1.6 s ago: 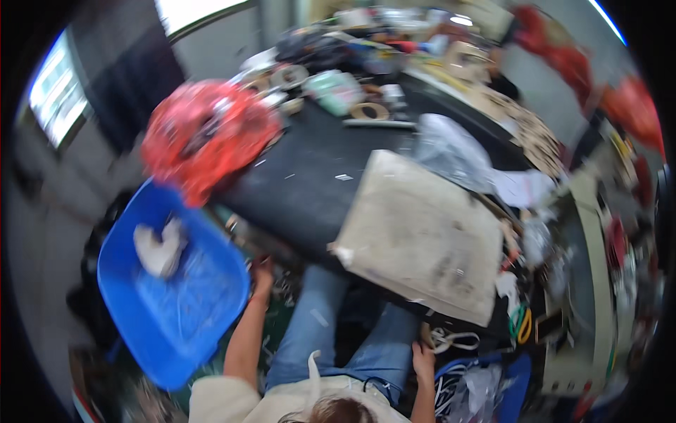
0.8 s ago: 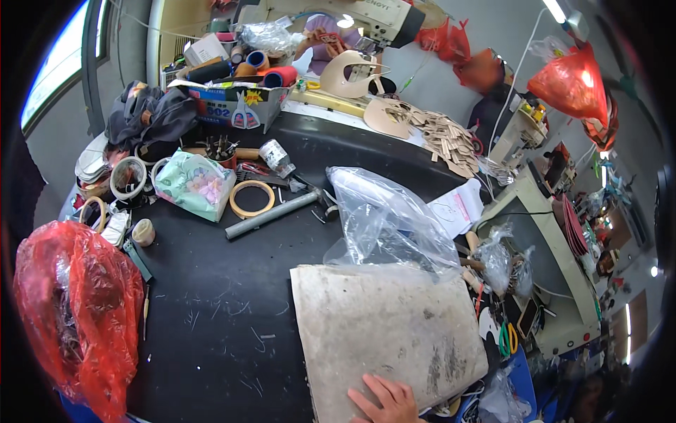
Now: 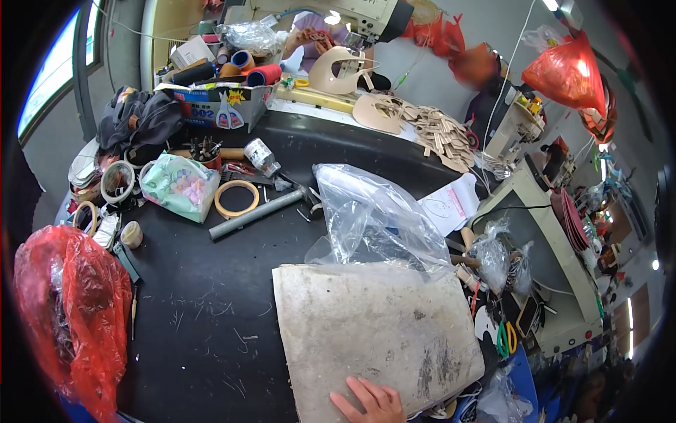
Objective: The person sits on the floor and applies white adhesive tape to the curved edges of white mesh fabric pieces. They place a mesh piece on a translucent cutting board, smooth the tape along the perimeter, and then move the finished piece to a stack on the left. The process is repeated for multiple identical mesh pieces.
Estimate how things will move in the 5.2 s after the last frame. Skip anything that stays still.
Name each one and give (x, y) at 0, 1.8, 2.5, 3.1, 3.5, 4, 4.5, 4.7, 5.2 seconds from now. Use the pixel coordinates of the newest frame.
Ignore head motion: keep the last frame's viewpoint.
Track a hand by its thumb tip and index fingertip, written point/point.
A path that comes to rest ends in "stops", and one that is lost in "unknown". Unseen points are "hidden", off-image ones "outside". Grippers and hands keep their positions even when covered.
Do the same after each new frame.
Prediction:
translucent cutting board: hidden hidden (380, 380) (372, 340) stops
stack of white mesh pieces: hidden hidden hidden hidden outside hidden (468, 399) (449, 385) (411, 405)
right hand: outside/(332, 395) outside/(551, 379) outside (397, 411)/(408, 370) (401, 407)/(403, 363) (393, 409)/(396, 370) (439, 386)/(448, 371) (418, 379)/(424, 368) (415, 372)/(416, 367)

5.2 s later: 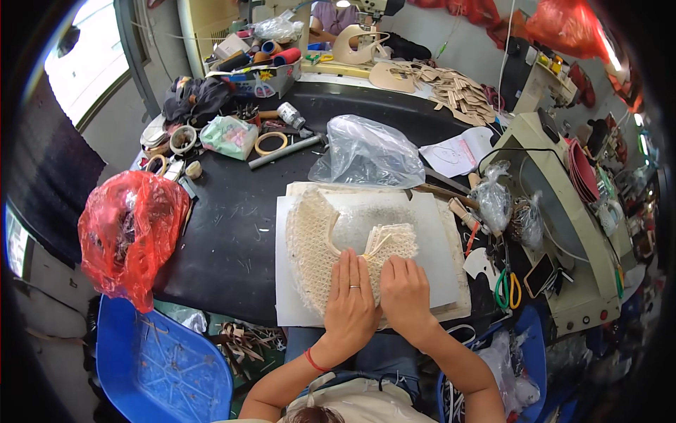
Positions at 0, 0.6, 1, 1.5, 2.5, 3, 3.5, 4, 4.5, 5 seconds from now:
stack of white mesh pieces: (336, 259) (324, 259) (348, 271) (354, 249) (347, 248) (341, 244) (222, 225) (219, 221) (223, 222) (223, 229)
white tape roll: (183, 139) (183, 139) (183, 139) (183, 139) (183, 139) (183, 139) (183, 139) (186, 143) (189, 132) (266, 175)
left hand: (378, 301)/(359, 259) (378, 299)/(358, 256) (361, 326)/(374, 276) (317, 298)/(343, 270) (299, 267)/(329, 252) (305, 262)/(280, 244) (209, 235)/(196, 211) (177, 150)/(178, 155) (192, 127)/(191, 130) (261, 212)/(257, 196)
right hand: (385, 276)/(387, 271) (382, 271)/(384, 271) (422, 282)/(434, 296) (423, 305)/(429, 293) (454, 351)/(455, 337) (409, 217)/(397, 218) (273, 231)/(281, 202) (282, 231)/(291, 213) (283, 227)/(290, 215) (283, 234)/(288, 188)

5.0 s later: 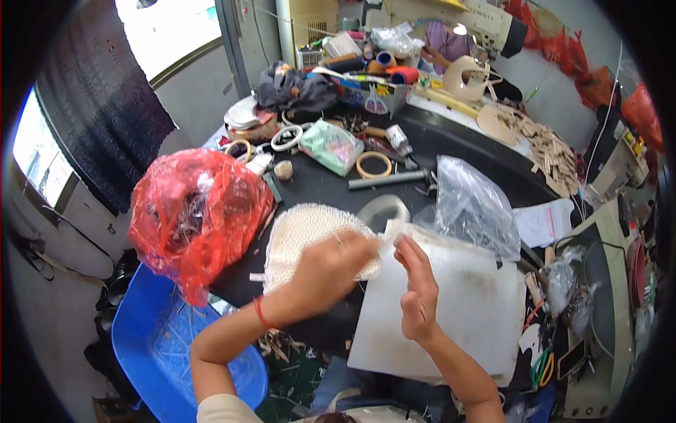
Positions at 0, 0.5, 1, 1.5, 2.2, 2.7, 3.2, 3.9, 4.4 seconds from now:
white tape roll: (382, 217) (427, 350) (431, 369) (503, 389) (528, 386) (499, 371) (512, 356) (507, 386) (508, 391)
white mesh piece with tag: hidden hidden hidden (309, 193) (418, 322) (412, 326) (415, 329) (414, 329) (450, 306)
white mesh piece: hidden hidden hidden (308, 220) (399, 234) stops
left hand: (365, 254)/(365, 236) (389, 354)/(403, 337) (361, 318)/(360, 302) (280, 240)/(296, 218) (413, 361)/(431, 342) (424, 386)/(442, 362) (420, 388)/(443, 365) (424, 387)/(450, 366) (391, 385)/(401, 356)
right hand: (395, 293)/(404, 239) (390, 356)/(400, 304) (394, 342)/(403, 336) (488, 358)/(482, 360) (507, 359)/(507, 351) (458, 364)/(458, 357) (472, 361)/(472, 360) (500, 360)/(503, 362) (496, 359)/(495, 349)

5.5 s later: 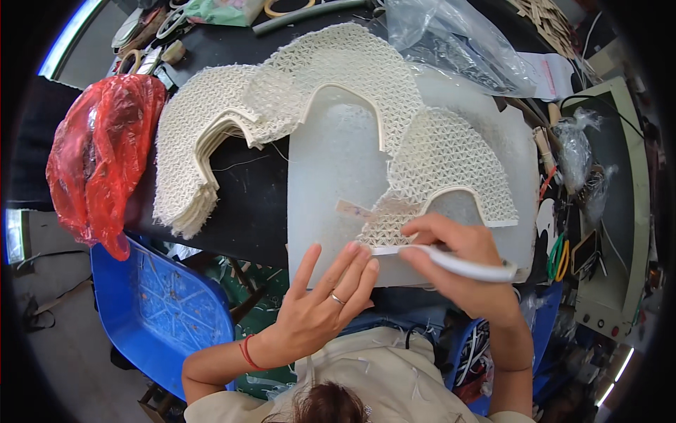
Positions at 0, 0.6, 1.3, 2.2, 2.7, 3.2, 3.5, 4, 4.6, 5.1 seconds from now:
white tape roll: (470, 266) (461, 289) (512, 239) (533, 302) (501, 288) (524, 264) (509, 296) (523, 310) (428, 273) (427, 281)
white mesh piece with tag: (444, 174) (448, 171) (426, 165) (535, 160) stops
white mesh piece: (343, 69) (343, 69) (343, 69) (388, 198) (389, 192) (389, 196) (386, 196) (395, 193) (412, 166) (419, 166)
left hand: (364, 302)/(371, 264) (367, 281)/(403, 248) (364, 268)/(377, 223) (410, 306)/(433, 252) (403, 304)/(434, 265) (420, 299)/(451, 267) (419, 292)/(449, 262) (382, 309)/(368, 251) (341, 297)/(335, 271) (347, 299)/(344, 277)
right hand: (412, 250)/(410, 232) (420, 256)/(420, 247) (503, 195)/(512, 182) (494, 256)/(493, 224) (452, 264)/(451, 247) (481, 263)/(481, 262) (479, 262)/(486, 266) (512, 293)/(509, 271) (358, 259)/(341, 230) (361, 254)/(359, 238)

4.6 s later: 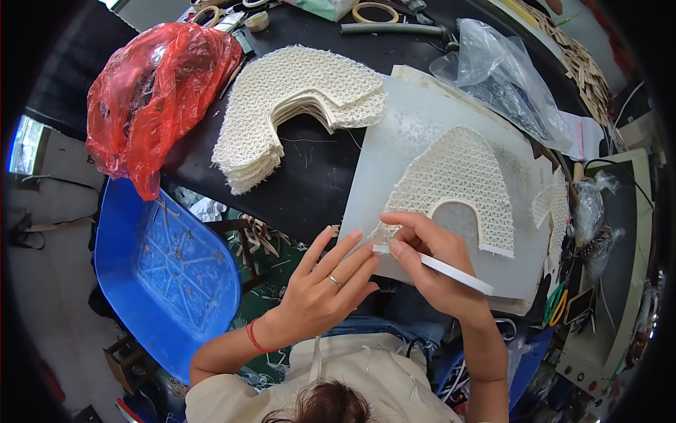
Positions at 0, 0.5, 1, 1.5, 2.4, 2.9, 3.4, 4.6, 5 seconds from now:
white tape roll: (456, 275) (454, 282) (475, 274) (527, 272) (589, 267) (572, 286) (560, 281) (529, 301) (515, 326)
white mesh piece: (454, 185) (458, 187) (450, 184) (441, 181) (554, 202) stops
white mesh piece: hidden hidden hidden hidden hidden (308, 68) (429, 155) (431, 212) (429, 212)
left hand: (365, 289)/(370, 261) (370, 292)/(375, 269) (383, 284)/(404, 249) (375, 276)/(412, 245) (252, 112)/(241, 75) (268, 104)/(265, 94) (374, 180)/(404, 141) (410, 298)/(445, 277) (409, 304)/(455, 285)
right hand: (399, 251)/(389, 222) (402, 248)/(401, 234) (430, 249)/(433, 246) (484, 230)/(500, 218) (588, 232)/(591, 231) (569, 244)/(570, 243) (557, 247)/(551, 238) (492, 284)/(491, 274) (489, 291)/(493, 284)

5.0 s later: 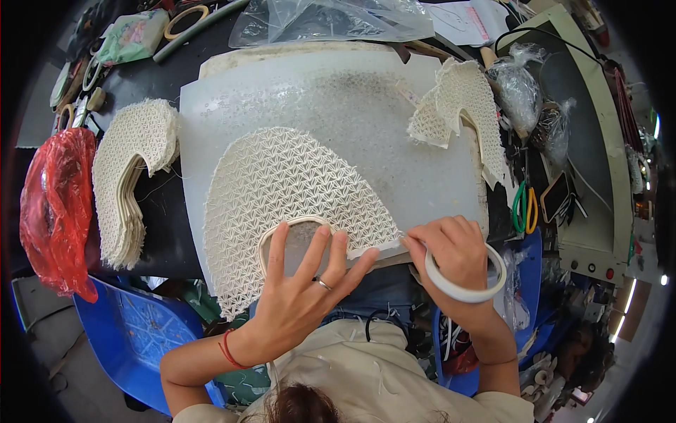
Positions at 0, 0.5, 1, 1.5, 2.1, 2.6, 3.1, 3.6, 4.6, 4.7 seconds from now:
white tape roll: (465, 273) (500, 274) (386, 293) (327, 287) (356, 264) (421, 236) (572, 210) (533, 193) (531, 219) (523, 217)
white mesh piece: (287, 196) (288, 191) (274, 175) (274, 175) (280, 167) (273, 166) (523, 84) (478, 101) stops
white mesh piece: hidden hidden hidden hidden hidden hidden hidden (94, 143) (206, 129) (229, 155)
left hand: (334, 289)/(366, 255) (356, 285)/(378, 237) (263, 304)/(247, 284) (275, 310)/(259, 296) (283, 298)/(267, 272) (283, 292)/(268, 265) (120, 207)/(89, 177) (104, 185)/(96, 169) (168, 199)/(167, 147) (209, 207)/(218, 162)
right hand: (414, 244)/(414, 234) (482, 228)/(487, 219) (313, 257)/(290, 219) (260, 273)/(246, 250) (299, 251)/(298, 245) (368, 183)/(384, 169) (545, 149)/(547, 148) (523, 153)/(529, 151) (514, 161)/(512, 157) (505, 163)/(502, 156)

